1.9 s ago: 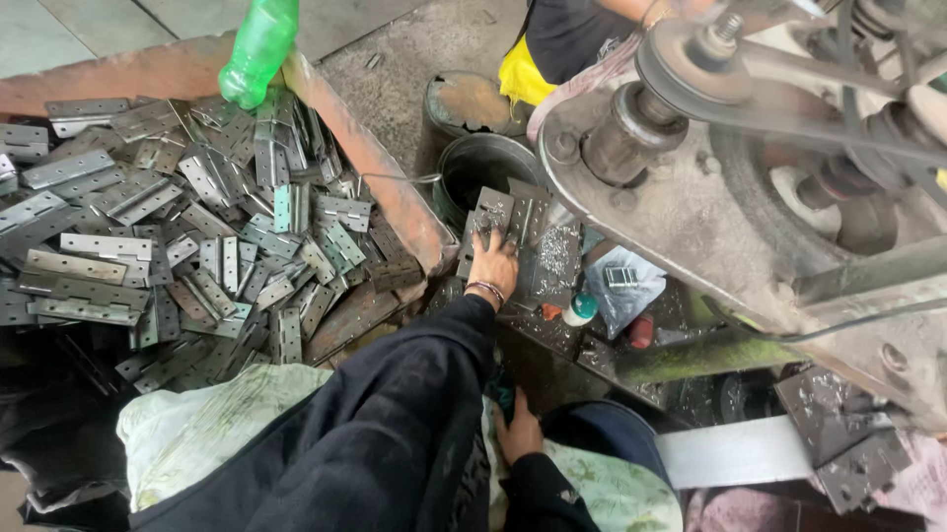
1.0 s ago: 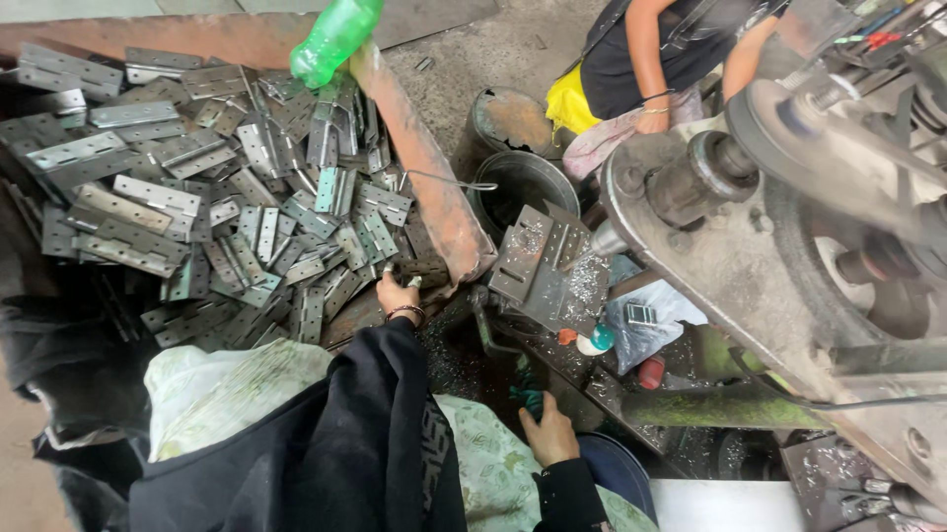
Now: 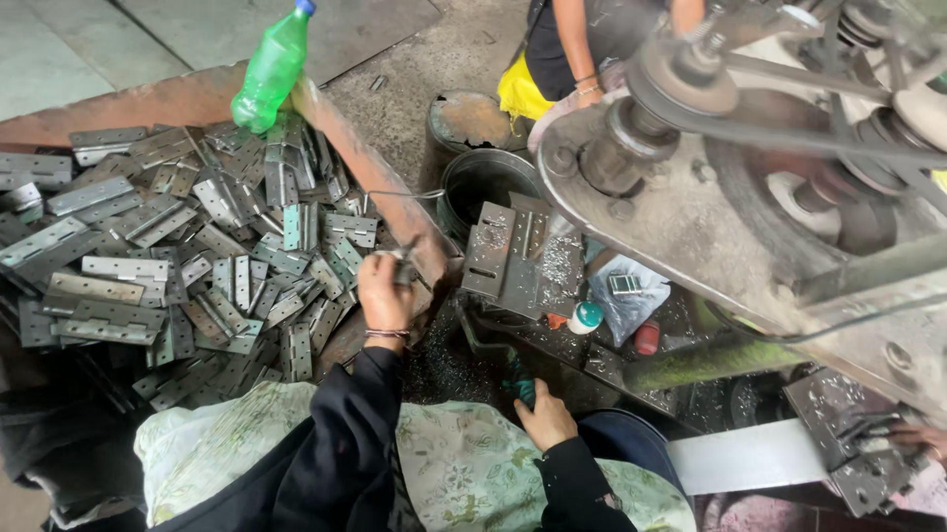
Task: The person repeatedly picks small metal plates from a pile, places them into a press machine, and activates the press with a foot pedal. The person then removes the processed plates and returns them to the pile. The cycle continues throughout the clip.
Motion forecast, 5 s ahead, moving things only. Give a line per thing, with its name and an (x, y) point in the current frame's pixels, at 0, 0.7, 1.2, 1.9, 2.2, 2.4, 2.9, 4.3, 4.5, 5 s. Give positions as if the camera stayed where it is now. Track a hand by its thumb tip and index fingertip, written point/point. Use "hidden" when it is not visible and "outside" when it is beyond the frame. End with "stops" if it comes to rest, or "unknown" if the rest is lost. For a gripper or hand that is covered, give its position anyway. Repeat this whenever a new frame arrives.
metal lever handle with green grip: (519, 383) (534, 389) (523, 401) (525, 391) (516, 397) (520, 398) (511, 396) (532, 403) (528, 398) (520, 387)
steel hinge with holes: (402, 269) (516, 281) (516, 259) (516, 236) (519, 239) (517, 246) (522, 236) (523, 289) (513, 281) (515, 274)
left hand: (400, 269)/(397, 259) (514, 314)/(510, 300) (509, 301)/(511, 285) (512, 267)/(512, 255) (512, 277)/(510, 267) (513, 278)/(513, 265) (517, 266)/(515, 255) (495, 278)/(490, 260) (510, 300)/(501, 276) (509, 302)/(505, 297)
right hand: (518, 402)/(539, 379) (523, 405)/(547, 379) (514, 419)/(540, 390) (514, 410)/(539, 383) (505, 419)/(533, 392) (510, 408)/(537, 379) (506, 417)/(532, 390) (561, 310)/(570, 296) (526, 324)/(525, 300) (518, 393)/(536, 360)

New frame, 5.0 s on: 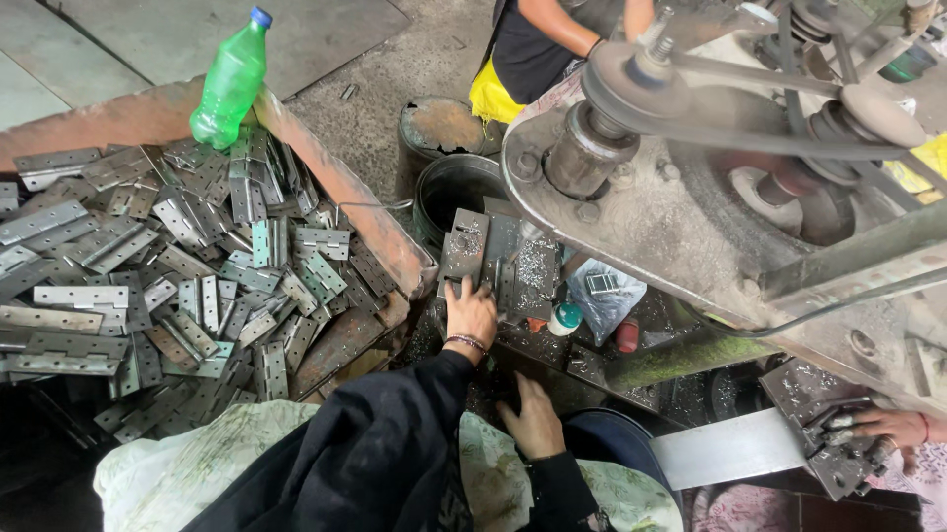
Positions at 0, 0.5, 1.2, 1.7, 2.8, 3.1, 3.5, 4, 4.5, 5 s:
metal lever handle with green grip: (503, 396) (493, 415) (497, 413) (495, 404) (510, 380) (520, 376) stops
steel hinge with holes: (493, 281) (492, 278) (494, 262) (490, 242) hidden hidden hidden hidden hidden hidden
left hand: (489, 310)/(485, 305) (486, 311)/(487, 287) (490, 294)/(486, 287) (482, 286)/(481, 275) (469, 344)/(475, 322) (474, 363)/(478, 347) (456, 332)/(461, 314) (381, 325)/(386, 310) (338, 339)/(360, 323) (337, 303)/(331, 296)
right hand: (501, 403)/(518, 368) (482, 433)/(508, 399) (493, 428)/(518, 394) (489, 428)/(515, 398) (502, 400)/(513, 360) (405, 493)/(374, 465) (364, 485)/(354, 460) outside outside outside/(429, 530)

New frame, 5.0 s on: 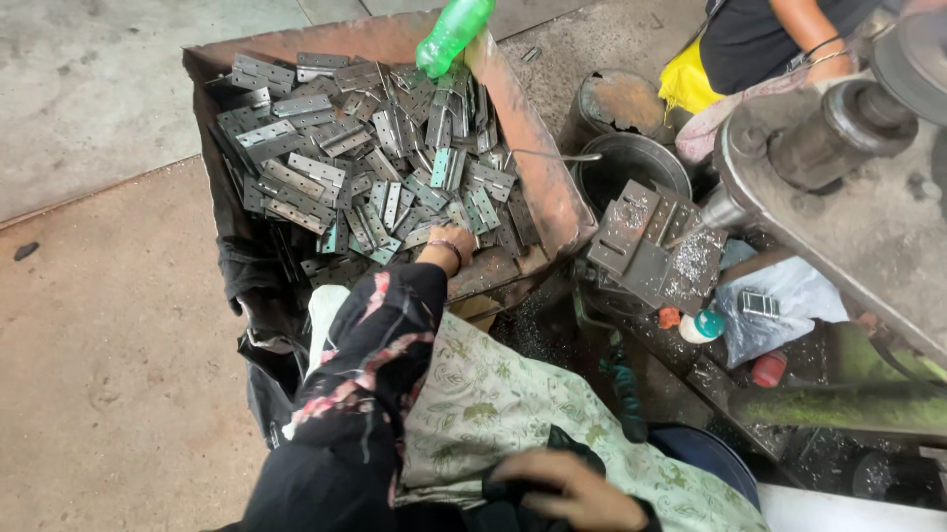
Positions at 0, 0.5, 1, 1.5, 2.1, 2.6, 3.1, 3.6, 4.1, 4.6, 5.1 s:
metal lever handle with green grip: (623, 384) (623, 384) (617, 377) (611, 387) (594, 384) (596, 380) (589, 377) (573, 396) (577, 391) (570, 393) (578, 391)
steel hinge with holes: (459, 216) (459, 216) (439, 199) (433, 197) (619, 254) (672, 267) (682, 256) (679, 250) (677, 234) (679, 229) (685, 220)
left hand: (468, 253)/(464, 246) (437, 224)/(437, 219) (453, 225)/(456, 210) (455, 230)/(440, 214) (595, 281)/(586, 247) (604, 306)/(607, 292) (603, 290)/(601, 277) (604, 288)/(603, 276) (608, 276)/(596, 276) (608, 264)/(609, 257) (615, 258)/(611, 251)
right hand: (532, 500)/(505, 474) (632, 390)/(635, 375) (609, 404)/(634, 374) (602, 409)/(629, 375) (586, 404)/(615, 370) (586, 403)/(619, 368) (581, 398)/(613, 375) (567, 413)/(600, 385) (567, 403)/(600, 387) (560, 400)/(597, 381) (570, 398)/(603, 384)

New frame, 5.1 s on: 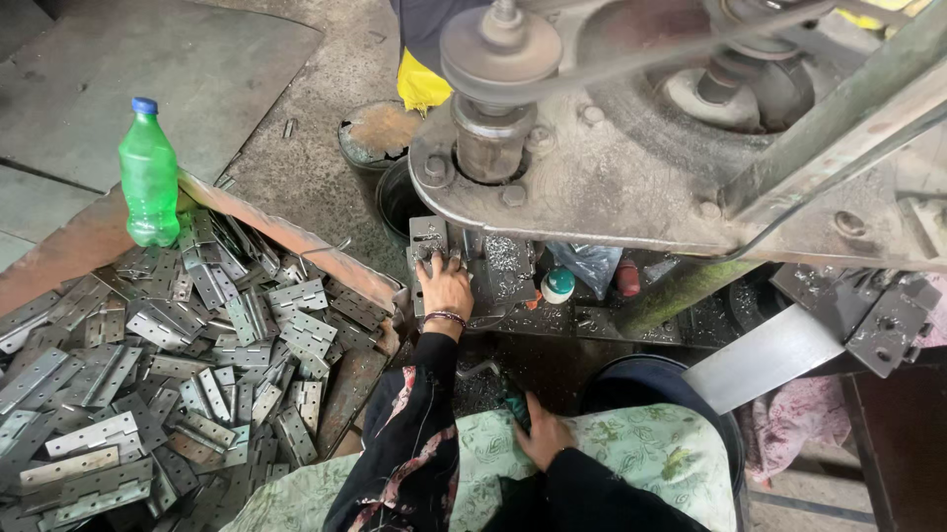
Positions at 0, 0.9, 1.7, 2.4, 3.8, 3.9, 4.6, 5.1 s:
steel hinge with holes: (466, 251) (473, 301) (474, 303) (471, 279) (467, 255) stops
left hand: (463, 281)/(458, 274) (460, 342)/(459, 327) (447, 308)/(438, 285) (476, 309)/(467, 311) (470, 295)/(465, 288) (470, 284)/(465, 281) (467, 286)/(460, 282) (472, 289)/(463, 275)
right hand: (513, 420)/(531, 385) (510, 417)/(526, 378) (501, 332)/(497, 308) (515, 432)/(528, 386) (518, 413)/(537, 381) (519, 418)/(537, 387) (512, 410)/(532, 377) (519, 423)/(539, 391)

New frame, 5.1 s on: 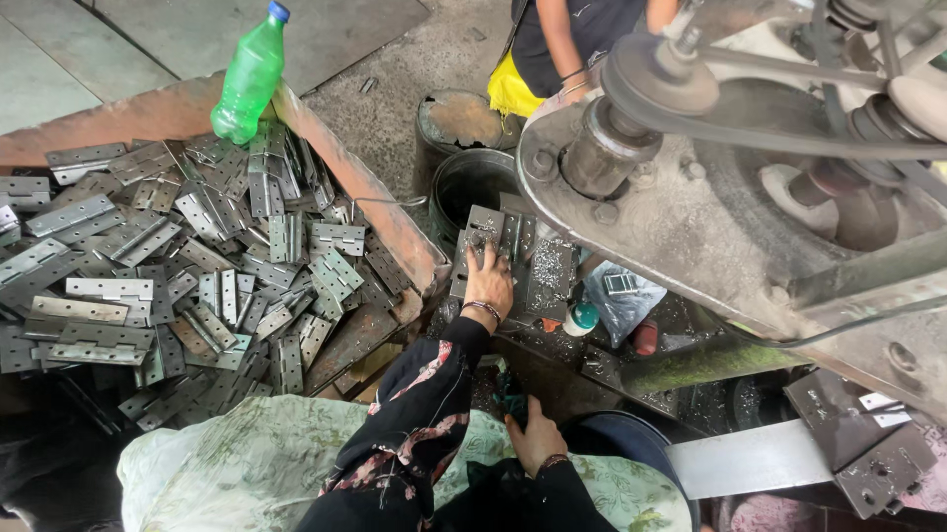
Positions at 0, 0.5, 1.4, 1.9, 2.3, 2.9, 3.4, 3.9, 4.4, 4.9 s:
steel hinge with holes: hidden hidden (294, 332) (285, 310) (459, 270) (502, 287) (512, 268) (515, 251) (514, 246) (516, 239)
left hand: (509, 280)/(503, 265) (504, 282)/(499, 262) (317, 344)/(300, 331) (301, 326)/(275, 315) (453, 276)/(444, 252) (493, 317)/(496, 295) (498, 300)/(500, 284) (503, 286)/(504, 273) (508, 277)/(507, 261) (510, 270)/(507, 260)
right hand: (508, 418)/(534, 397) (508, 414)/(534, 392) (524, 403)/(542, 382) (513, 405)/(534, 385) (512, 402)/(535, 381) (508, 405)/(532, 386) (498, 419)/(527, 394) stops

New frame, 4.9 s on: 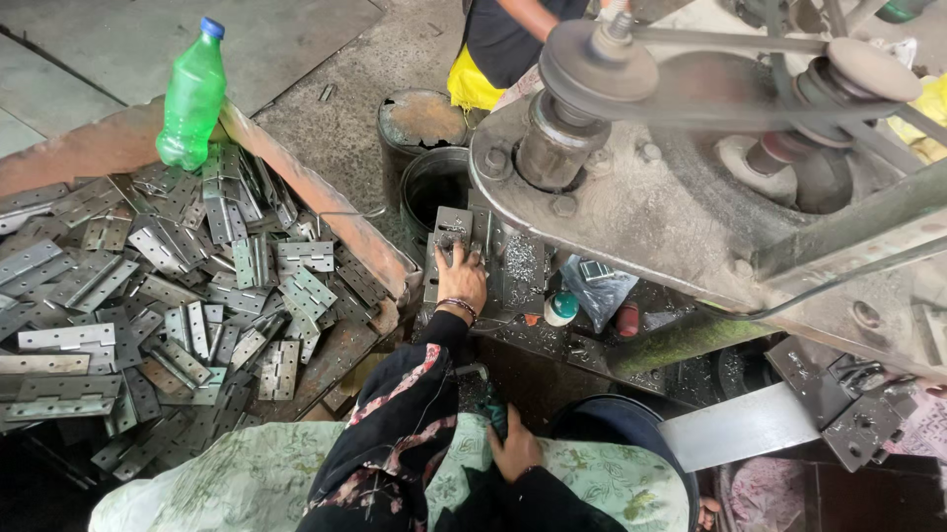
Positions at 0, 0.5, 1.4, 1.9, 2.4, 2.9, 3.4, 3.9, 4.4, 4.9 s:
metal lever handle with green grip: (496, 414) (499, 402) (493, 400) (495, 411) (496, 422) (497, 414) (495, 416) (494, 417) (512, 395) (507, 397)
steel hinge with holes: (484, 242) (478, 280) (501, 314) (485, 296) (484, 281) (485, 260) (483, 248) (484, 241) hidden hidden
left hand: (481, 276)/(478, 265) (475, 307)/(470, 296) (478, 307)/(478, 295) (481, 329)/(473, 306) (478, 312)/(476, 291) (481, 293)/(480, 276) (476, 282)/(474, 268) (485, 280)/(480, 264) (365, 314)/(357, 288) (294, 365)/(269, 360)
right hand: (489, 429)/(514, 399) (492, 418)/(516, 391) (520, 329)/(526, 320) (490, 347)/(497, 312) (488, 434)/(513, 397) (489, 431)/(513, 395) (487, 425)/(510, 392) (486, 432)/(512, 397) (511, 413)/(528, 383) (507, 415)/(525, 383)

